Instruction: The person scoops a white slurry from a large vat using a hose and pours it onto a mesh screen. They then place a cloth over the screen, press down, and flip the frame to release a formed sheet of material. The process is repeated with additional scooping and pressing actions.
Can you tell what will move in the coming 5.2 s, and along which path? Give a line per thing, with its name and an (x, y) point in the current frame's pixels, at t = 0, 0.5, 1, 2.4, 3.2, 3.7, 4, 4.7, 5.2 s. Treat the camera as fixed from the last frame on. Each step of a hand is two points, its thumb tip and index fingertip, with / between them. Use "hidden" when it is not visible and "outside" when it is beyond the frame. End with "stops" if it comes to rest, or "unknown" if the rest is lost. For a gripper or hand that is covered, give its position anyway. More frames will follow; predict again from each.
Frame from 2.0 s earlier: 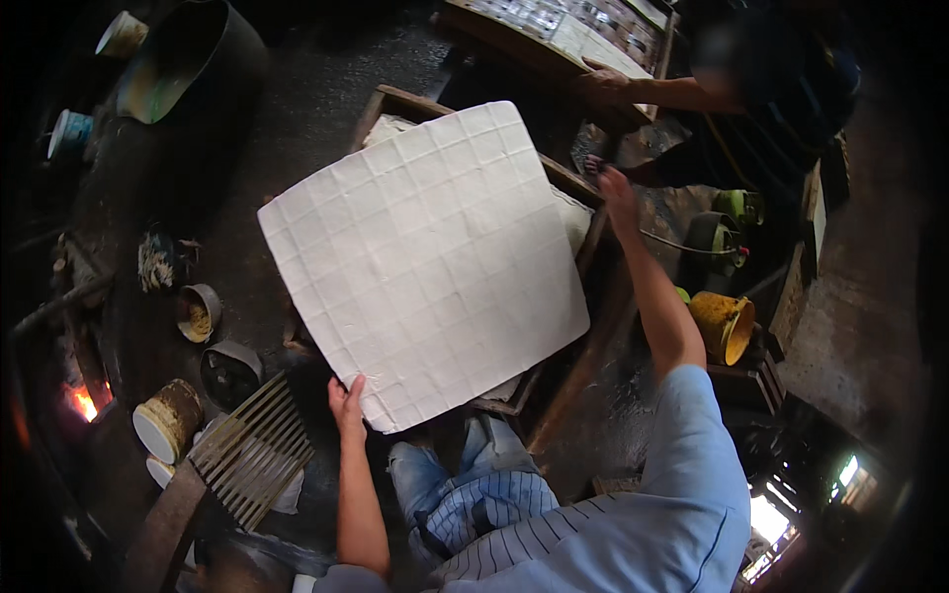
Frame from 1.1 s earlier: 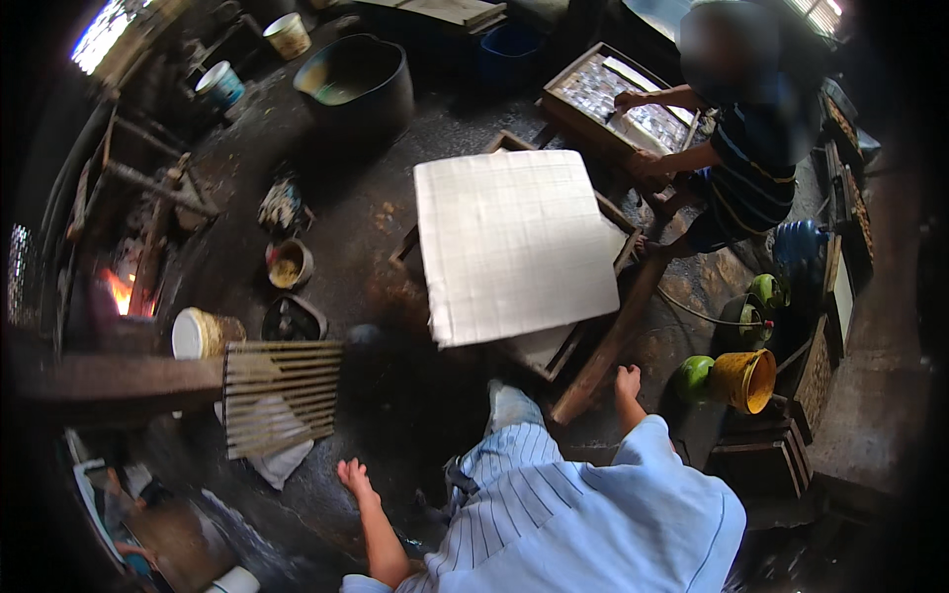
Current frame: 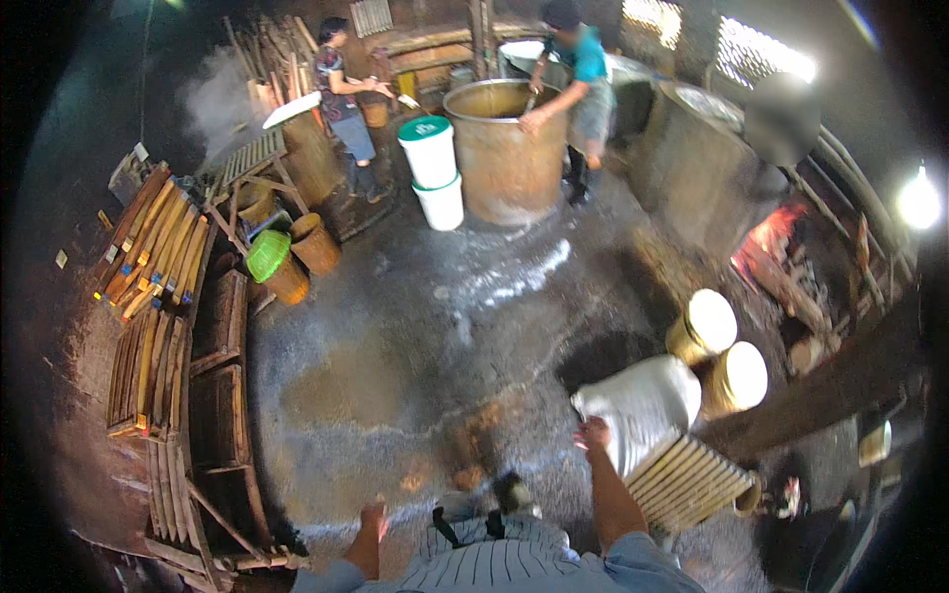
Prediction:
round woven bamboo sieve: hidden hidden hidden (468, 107) (468, 107) (468, 107) (468, 107) (469, 110) (486, 93)
left hand: (379, 495)/(379, 499) (342, 414)/(347, 422) (328, 238)/(329, 242) (354, 133)/(354, 135) (394, 83)/(394, 84) (429, 71)/(430, 72) (447, 68)/(448, 70) (455, 61)/(454, 64) (475, 62)/(476, 64)
right hand: (588, 425)/(587, 422) (471, 328)/(471, 330) (454, 269)/(455, 273) (408, 97)/(409, 99) (436, 106)/(436, 106) (451, 75)/(453, 77) (454, 80)/(455, 81) (452, 106)/(449, 111) (486, 84)/(487, 86)

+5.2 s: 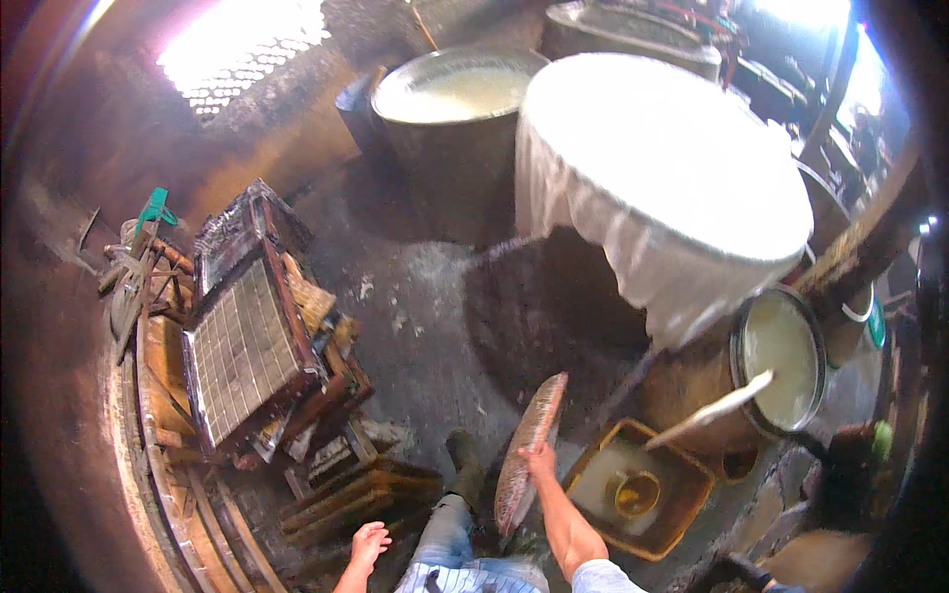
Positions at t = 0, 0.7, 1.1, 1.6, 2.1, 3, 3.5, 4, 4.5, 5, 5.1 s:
round woven bamboo sieve: (531, 449) (382, 179) (421, 115) (442, 96) (450, 114) hidden hidden hidden hidden hidden hidden
bent white hose: (712, 411) (712, 411) (712, 411) (712, 411) (712, 411) (712, 411) (712, 411) (758, 438) outside hidden hidden
left hand: (383, 533)/(382, 527) (260, 207)/(284, 205) (346, 140)/(350, 139) (400, 111)/(397, 112) (409, 130)/(409, 133) (488, 172)/(502, 178) (659, 345)/(664, 355) (747, 456)/(752, 446) outside (726, 480)/(712, 484) (736, 453)/(734, 464)
right hand: (519, 455)/(527, 449) (446, 118)/(447, 103) (489, 89)/(483, 89) (442, 95)/(458, 96) (463, 181)/(477, 186) (484, 333)/(490, 337) (494, 470)/(500, 476) (538, 580)/(542, 584) outside unknown

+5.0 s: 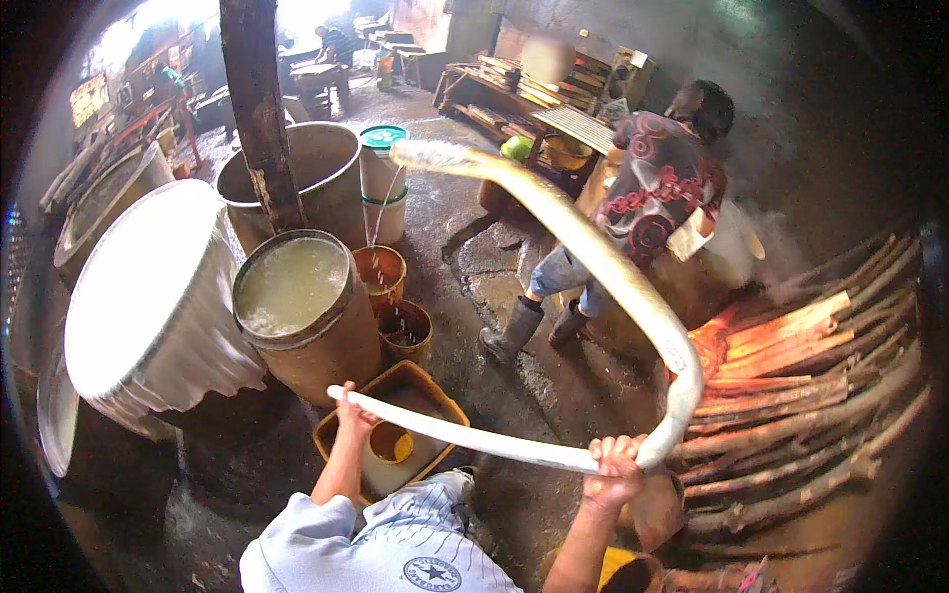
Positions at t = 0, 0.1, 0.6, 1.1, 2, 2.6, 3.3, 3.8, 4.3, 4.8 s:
bent white hose: (675, 415) (679, 394) (566, 263) (465, 96) (334, 129) (316, 187) (313, 190) (317, 157) (338, 129) (387, 113)
left hand: (346, 385)/(356, 395) (322, 371)/(339, 371) (284, 259)/(297, 261) (397, 70)/(405, 75) (305, 122)/(306, 126) (289, 185)/(292, 191) (286, 196)/(279, 196) (283, 159)/(283, 163) (340, 54)/(341, 55) (445, 43)/(447, 56)
right hand: (617, 456)/(632, 450) (638, 420)/(648, 408) (583, 290)/(580, 290) (520, 225)/(518, 226) (422, 126)/(420, 126) (348, 149)/(342, 147) (348, 153)/(342, 151) (344, 154)/(340, 154) (317, 182)/(316, 193) (309, 152)/(305, 153)

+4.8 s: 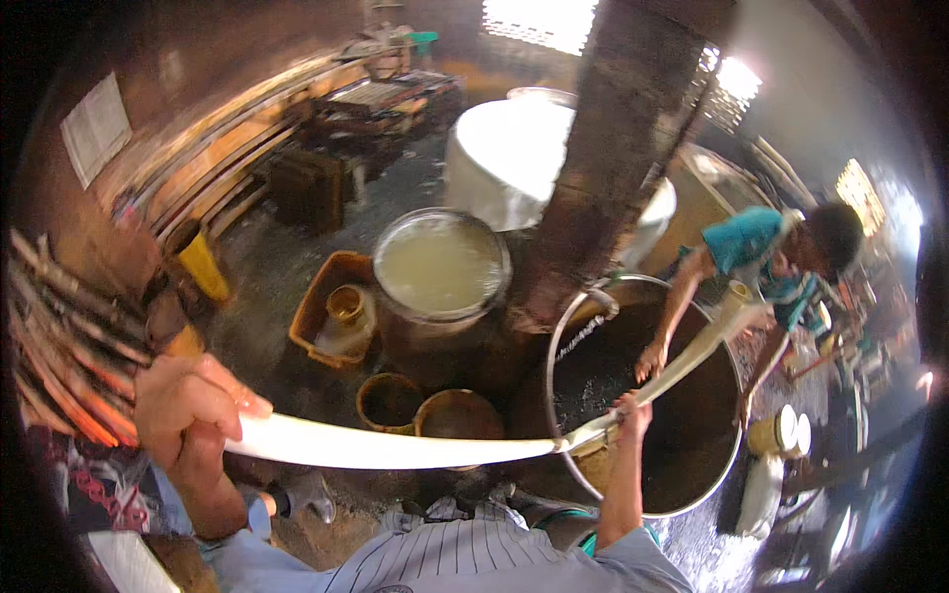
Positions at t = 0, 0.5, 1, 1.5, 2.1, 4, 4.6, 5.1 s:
bent white hose: (497, 449) (285, 448) (184, 341) (175, 265) (240, 188) (513, 88) (495, 118) (517, 117)
left hand: (215, 427)/(236, 428) (130, 386)/(136, 380) (97, 340)/(103, 329) (100, 289)/(104, 297) (200, 164)/(200, 171) (481, 69)/(481, 71) (502, 119)/(502, 122) (513, 122)/(512, 126)
right hand: (627, 396)/(633, 394) (561, 331)/(572, 328) (369, 265)/(379, 264) (279, 212)/(283, 205) (333, 202)/(336, 201) (576, 102)/(584, 100) (563, 140)/(570, 143) (564, 119)/(565, 125)

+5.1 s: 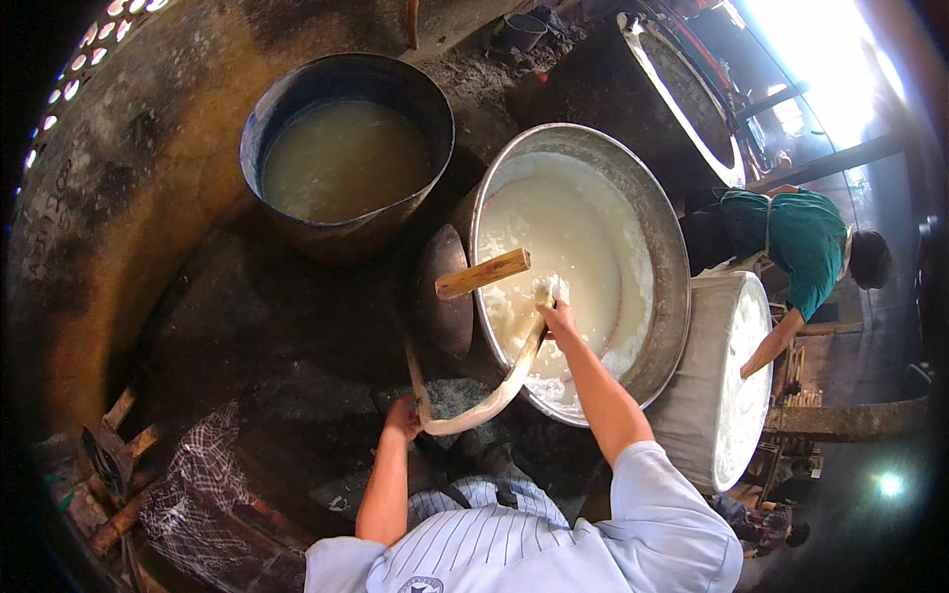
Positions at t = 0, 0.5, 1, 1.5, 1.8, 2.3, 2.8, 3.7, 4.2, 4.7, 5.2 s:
bent white hose: (477, 415) (481, 401) (483, 387) (481, 390) (481, 402) (488, 416) (505, 423) (440, 231) (463, 219) (504, 206) hidden
metal scoop with wooden handle: (451, 286) (459, 292) (638, 326) (669, 421) (646, 414) stops
left hand: (409, 395)/(419, 396) (448, 396)/(444, 391) (445, 385)/(446, 386) (438, 407)/(435, 408) (433, 417)/(429, 419) (414, 420)/(417, 422) (442, 369)/(433, 366) (330, 250)/(331, 243) (308, 435)/(312, 435) (346, 457)/(338, 455) (278, 505)/(276, 505)
right hand: (537, 306)/(543, 308) (488, 287)/(478, 259) (631, 393)/(643, 392) (653, 413)/(649, 417) (653, 402)/(642, 389) (544, 314)/(538, 315) (545, 316)/(540, 320) (539, 246)/(543, 256) (535, 254)/(538, 266) (415, 304)/(408, 290) (295, 471)/(286, 469)

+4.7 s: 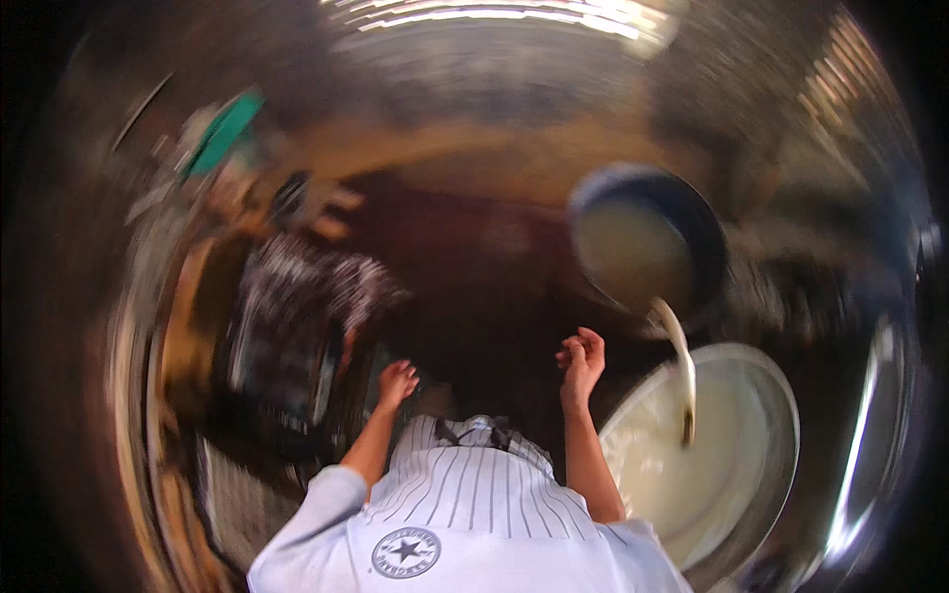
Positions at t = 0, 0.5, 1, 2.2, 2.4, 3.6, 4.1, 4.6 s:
dark plaid cloth: (326, 285) (326, 285) (326, 285) (317, 286) (327, 293) (178, 135) (177, 495) (287, 516)
dark wooden press board: (285, 353) (285, 353) (285, 353) (252, 366) (274, 375) (299, 345) stops
left hand: (412, 370)/(410, 364) (344, 324)/(342, 323) (351, 318)/(359, 318) (331, 316)/(351, 324) (362, 319)/(377, 323) unknown
right hand: (575, 341)/(581, 330) (387, 324)/(384, 317) (345, 302)/(351, 306) (358, 304)/(369, 300) (380, 313)/(384, 308) (264, 180)/(264, 195) (91, 478)/(88, 479) (321, 363)/(307, 359)

